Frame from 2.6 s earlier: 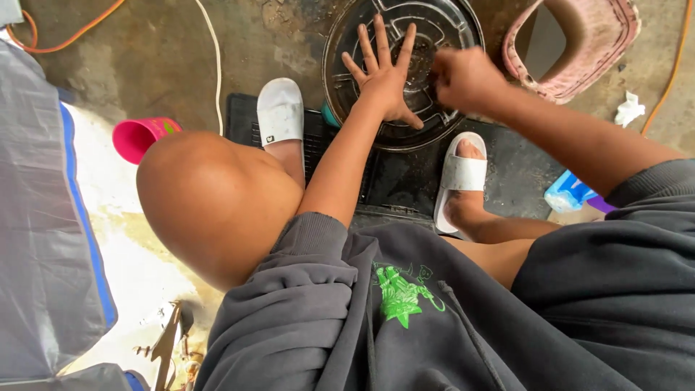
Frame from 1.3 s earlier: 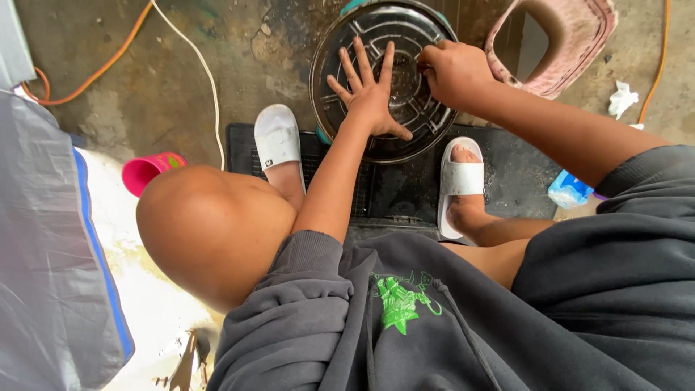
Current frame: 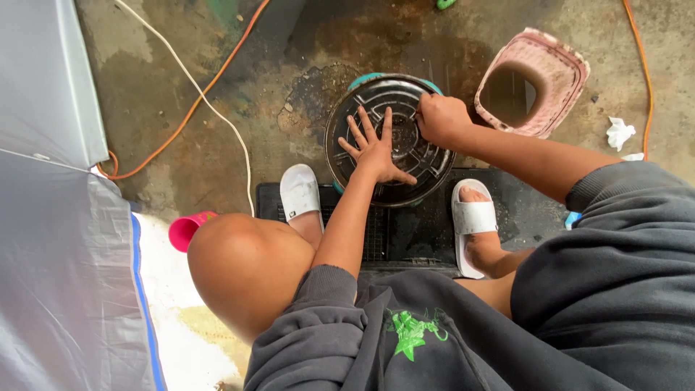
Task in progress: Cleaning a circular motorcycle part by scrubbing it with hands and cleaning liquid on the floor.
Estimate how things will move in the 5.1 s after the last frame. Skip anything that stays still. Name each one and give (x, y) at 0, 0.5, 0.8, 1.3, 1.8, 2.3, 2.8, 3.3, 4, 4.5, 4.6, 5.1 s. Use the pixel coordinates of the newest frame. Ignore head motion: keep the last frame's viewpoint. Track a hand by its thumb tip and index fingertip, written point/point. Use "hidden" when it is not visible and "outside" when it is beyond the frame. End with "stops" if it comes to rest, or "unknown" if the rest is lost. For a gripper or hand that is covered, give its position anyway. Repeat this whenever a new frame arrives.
brown sandpaper piece: hidden hidden hidden hidden hidden hidden (435, 159) (441, 140) (432, 162) (440, 139) (431, 162) (438, 142)
right hand: (421, 114)/(427, 112) (425, 108)/(431, 106) (422, 113)/(429, 110) (425, 110)/(434, 107) (421, 112)/(430, 109) (429, 129)/(431, 123) (440, 156)/(441, 153) (445, 138)/(447, 133) (435, 161)/(438, 157) (444, 138)/(449, 134) (433, 164)/(438, 157) (440, 144)/(447, 135)

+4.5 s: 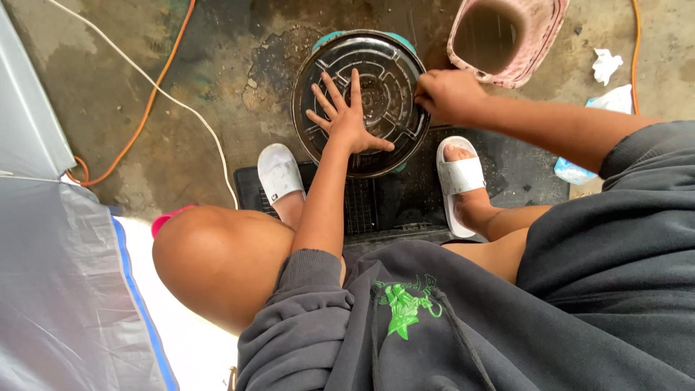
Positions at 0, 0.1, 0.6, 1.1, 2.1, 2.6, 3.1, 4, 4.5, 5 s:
brown sandpaper piece: (418, 100) (412, 125) (417, 104) (410, 125) (430, 103) (428, 110) (426, 110) (426, 109) (413, 69) (398, 66)
right hand: (422, 98)/(427, 93) (414, 127)/(419, 119) (419, 105)/(425, 95) (410, 122)/(415, 115) (428, 86)/(432, 82) (424, 91)/(426, 84) (420, 85)/(425, 84) (420, 90)/(422, 85) (411, 67)/(409, 62) (405, 66)/(395, 59)

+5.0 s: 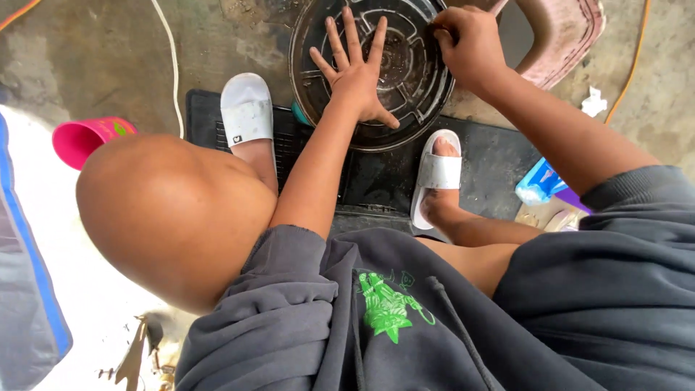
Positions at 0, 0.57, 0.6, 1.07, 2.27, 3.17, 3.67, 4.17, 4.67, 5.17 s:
brown sandpaper piece: (439, 35) (446, 49) (446, 49) hidden (445, 87) (442, 100) (434, 120) (432, 113) stops
right hand: (445, 37)/(438, 25) (446, 43)/(445, 40) (445, 33)/(447, 34) unknown

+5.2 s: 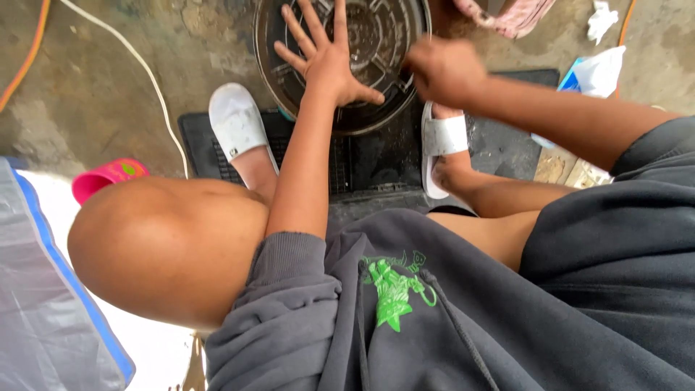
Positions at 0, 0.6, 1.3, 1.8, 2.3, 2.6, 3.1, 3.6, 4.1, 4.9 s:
brown sandpaper piece: (410, 74) (406, 87) (411, 53) (410, 55) (393, 74) (388, 68) (385, 68) hidden hidden hidden
left hand: (379, 96)/(336, 0) (377, 97)/outside (374, 101)/(333, 1) (374, 98)/outside (370, 96)/outside stops
right hand: (423, 59)/(415, 53) (417, 74)/(408, 67) (416, 57)/(410, 53) (414, 65)/(413, 57) (402, 72)/(402, 64) (397, 70)/(396, 61) (391, 65)/(391, 55) (393, 54)/(393, 44) (388, 59)/(388, 50) (385, 64)/(381, 52)

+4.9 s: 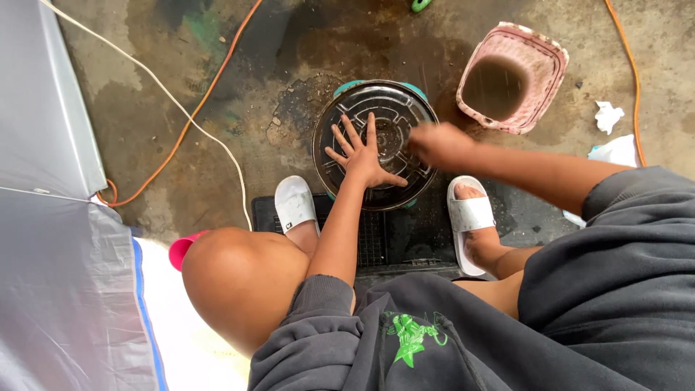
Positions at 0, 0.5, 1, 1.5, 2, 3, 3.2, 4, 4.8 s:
round black metal cover: (376, 144) (375, 144) (375, 144) (373, 144) (376, 148) (376, 148) (376, 148) (394, 130) (390, 127)
brown sandpaper piece: hidden hidden hidden (425, 138) (404, 129) (396, 156) (398, 150) (418, 169) (424, 145)
left hand: (404, 180)/(368, 112) (403, 181)/(368, 113) (403, 180)/(365, 113) (404, 175)/(364, 112) (401, 123)/(400, 130) (398, 162)/(398, 156) (399, 157)/(400, 151) (413, 182)/(428, 155) (420, 162)/(428, 138)
right hand: (419, 152)/(415, 144) (414, 149)/(413, 144) (420, 150)/(412, 140) (425, 127)/(424, 116) (410, 114)/(413, 104) (441, 135)/(444, 139) (436, 137)/(440, 144) (438, 126)/(425, 138) (434, 120)/(427, 136)

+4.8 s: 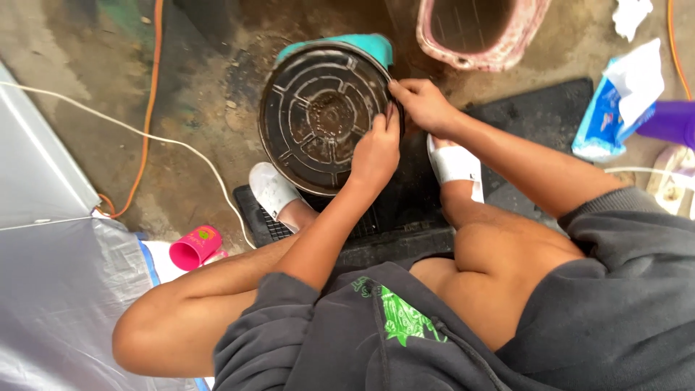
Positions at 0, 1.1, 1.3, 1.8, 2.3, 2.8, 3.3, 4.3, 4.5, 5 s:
round black metal cover: (330, 117) (326, 114) (330, 116) (329, 110) (332, 109) (333, 112) (333, 111) (340, 109) (341, 105) (340, 128)
left hand: (388, 135)/(391, 106) (401, 134)/(390, 97) (389, 97)/(377, 63) (387, 113)/(379, 79) (392, 114)/(388, 80) (379, 103)/(372, 69) (387, 114)/(385, 79) (393, 126)/(392, 92) (390, 136)/(395, 112) (380, 181)/(390, 157)
right hand: (392, 83)/(390, 102) (398, 89)/(395, 118) (397, 93)/(395, 120) (396, 106)/(396, 131) (397, 113)/(398, 138) (400, 114)/(401, 141) (400, 115)/(400, 142) (404, 109)/(406, 140) (408, 106)/(411, 135) (413, 113)/(426, 117)

